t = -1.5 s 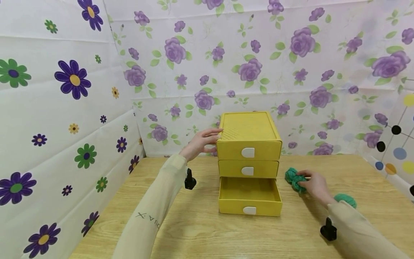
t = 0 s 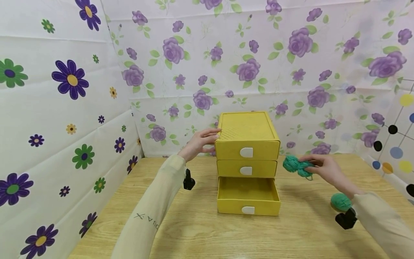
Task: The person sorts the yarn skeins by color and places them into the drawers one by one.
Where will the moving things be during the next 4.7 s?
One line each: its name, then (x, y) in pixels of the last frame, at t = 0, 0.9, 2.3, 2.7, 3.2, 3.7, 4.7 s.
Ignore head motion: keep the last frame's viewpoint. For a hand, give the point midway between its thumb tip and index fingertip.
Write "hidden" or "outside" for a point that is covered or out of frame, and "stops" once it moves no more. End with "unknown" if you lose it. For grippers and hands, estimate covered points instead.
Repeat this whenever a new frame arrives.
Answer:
loose green yarn skein: (298, 167) (278, 177) (239, 184) (237, 185) (234, 196) stops
right hand: (296, 162) (278, 173) (238, 180) (236, 181) (233, 181) (239, 178) (277, 172)

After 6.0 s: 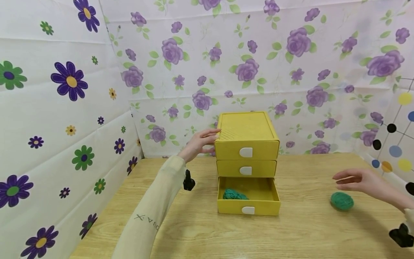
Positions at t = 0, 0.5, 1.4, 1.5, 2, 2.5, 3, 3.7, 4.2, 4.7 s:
round green yarn ball: (342, 201) (342, 201) (336, 199) (332, 198) (316, 192) (298, 186) (278, 183) (265, 185) (264, 195) (264, 195)
right hand: (329, 180) (333, 191) (328, 194) (325, 193) (309, 187) (293, 183) (274, 181) (261, 182) (262, 179) (257, 189)

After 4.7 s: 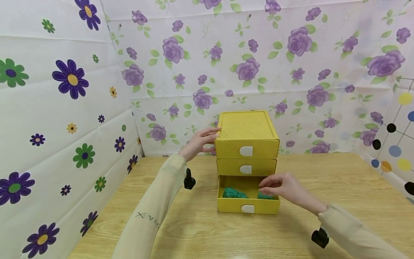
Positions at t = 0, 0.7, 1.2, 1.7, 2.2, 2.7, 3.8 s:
yellow drawer with white handle: (248, 198) (248, 198) (248, 198) (247, 197) (247, 192) (246, 186) (246, 181)
right hand: (257, 188) (251, 206) (250, 206) (248, 204) (247, 198) (246, 190) (245, 183)

